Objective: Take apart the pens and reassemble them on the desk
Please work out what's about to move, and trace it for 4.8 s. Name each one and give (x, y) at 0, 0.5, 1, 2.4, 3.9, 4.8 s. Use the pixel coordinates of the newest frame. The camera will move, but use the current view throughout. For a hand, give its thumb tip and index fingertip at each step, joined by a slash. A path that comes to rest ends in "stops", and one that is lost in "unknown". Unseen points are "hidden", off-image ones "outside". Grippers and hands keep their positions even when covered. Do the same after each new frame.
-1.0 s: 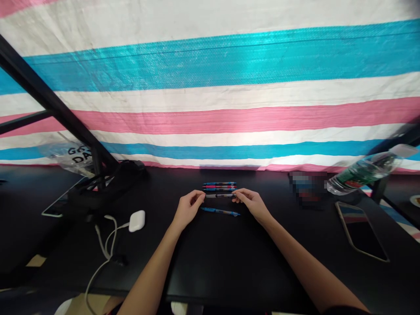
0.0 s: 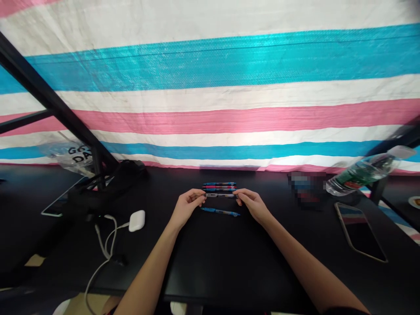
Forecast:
clear pen with black grip: (220, 195) (221, 195) (221, 197) (224, 209) stops
left hand: (205, 197)/(205, 194) (204, 196)/(204, 194) (205, 198)/(205, 196) (214, 216)/(216, 205) (204, 195)/(207, 191) (211, 193)/(210, 200)

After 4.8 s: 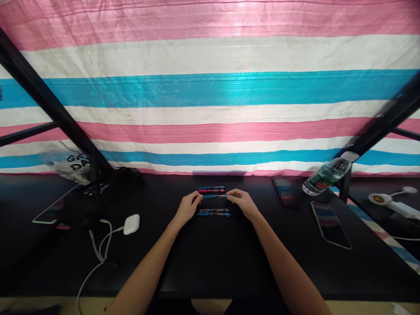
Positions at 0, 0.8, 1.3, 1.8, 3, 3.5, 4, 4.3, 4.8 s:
pen with blue grip: (214, 196) (214, 195) (214, 196) (213, 192) (204, 191) (197, 189) stops
left hand: (202, 195)/(202, 202) (204, 198)/(205, 196) (203, 196)/(203, 203) (199, 191)/(199, 193) (198, 191)/(196, 192) (198, 190)/(198, 188) (201, 194)/(200, 190) stops
right hand: (227, 196)/(226, 196) (227, 194)/(226, 194) (226, 195)/(226, 194) (231, 191)/(231, 190) (235, 188)/(236, 189) (234, 190)/(230, 187) (231, 191)/(229, 190) (228, 192)/(231, 192) (238, 193)/(237, 192)

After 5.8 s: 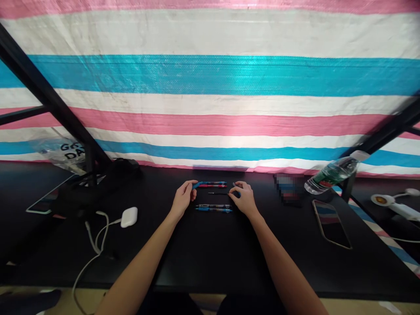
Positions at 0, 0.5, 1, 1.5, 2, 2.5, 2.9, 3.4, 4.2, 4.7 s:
pen with blue grip: (197, 185) (199, 184) (200, 187) (203, 190) (206, 192) (203, 185) (202, 185) (207, 187) (215, 189) (215, 188)
clear pen barrel with blue clip: (235, 186) (234, 186) (233, 186) (232, 186) (234, 186) (237, 189) (230, 185) (224, 189) hidden hidden
dark ink refill: (220, 193) (220, 184) (218, 186) (219, 189) hidden hidden hidden hidden hidden hidden
left hand: (194, 182)/(198, 183) (198, 188)/(199, 184) (199, 190)/(201, 185) (202, 192)/(205, 188) (206, 193)/(206, 192) (199, 187)/(199, 185) (196, 184)/(197, 183) (199, 186)/(200, 185) (204, 189)/(204, 186) (201, 187)/(202, 189)
right hand: (230, 194)/(230, 194) (231, 188)/(230, 190) (229, 190)/(227, 192) (231, 188)/(229, 187) (225, 192)/(220, 188) (237, 190)/(239, 192) (236, 185)/(231, 188) (230, 188)/(226, 191) (231, 188)/(224, 186) (231, 188)/(224, 186)

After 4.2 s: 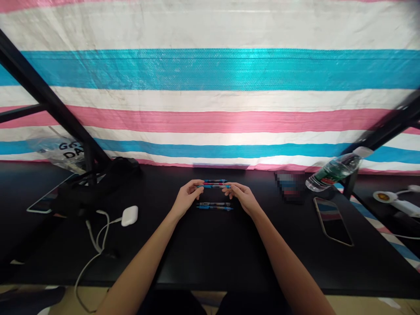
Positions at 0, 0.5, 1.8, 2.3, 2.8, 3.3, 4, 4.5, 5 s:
pen with blue grip: (216, 186) (215, 185) (216, 185) (216, 187) (214, 194) (214, 200) stops
left hand: (204, 187)/(204, 184) (201, 184)/(202, 187) (203, 187)/(204, 184) (204, 189)/(205, 186) (206, 194)/(208, 194) (205, 196)/(208, 197) (195, 188)/(200, 187) unknown
right hand: (231, 185)/(224, 184) (232, 185)/(224, 184) (237, 183)/(226, 181) (236, 185)/(228, 184) (224, 193)/(221, 192) (223, 196)/(221, 198) outside (220, 212)/(212, 211) (228, 186)/(225, 181)

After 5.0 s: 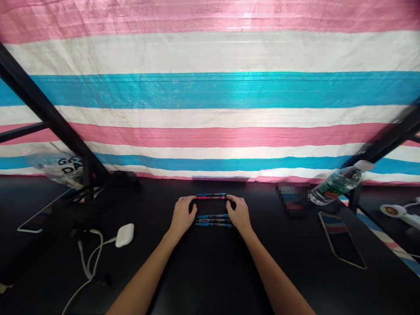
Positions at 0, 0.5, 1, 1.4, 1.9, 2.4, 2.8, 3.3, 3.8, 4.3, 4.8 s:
pen with pink grip: (211, 198) (212, 201) (210, 203) (212, 202) (212, 200) (212, 201) (211, 202) (208, 199) (201, 199) stops
left hand: (194, 204)/(198, 198) (197, 202)/(199, 201) (197, 198)/(195, 210) (201, 202)/(202, 200) (201, 203)/(203, 199) (201, 202)/(202, 201) (199, 199)/(200, 204) (196, 197)/(196, 204) (195, 197)/(196, 197) stops

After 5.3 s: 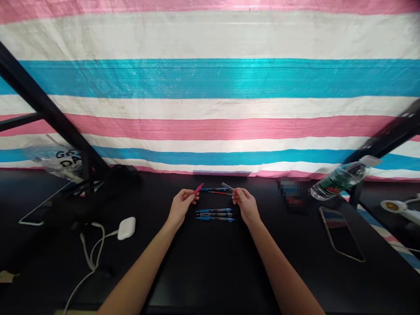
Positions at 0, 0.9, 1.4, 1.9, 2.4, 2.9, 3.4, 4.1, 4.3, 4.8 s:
clear pen barrel with red clip: (229, 188) (235, 186) (231, 188) (228, 190) (227, 186) (227, 187) (232, 184) (234, 192) (234, 191) (238, 194)
right hand: (237, 188)/(235, 191) (239, 186)/(234, 188) (236, 189)/(232, 188) (232, 194)/(228, 190) (231, 191)/(225, 190) (228, 193)/(226, 190) (233, 191)/(233, 189) (234, 195)/(232, 191) (233, 196)/(231, 196) (233, 191)/(231, 193)

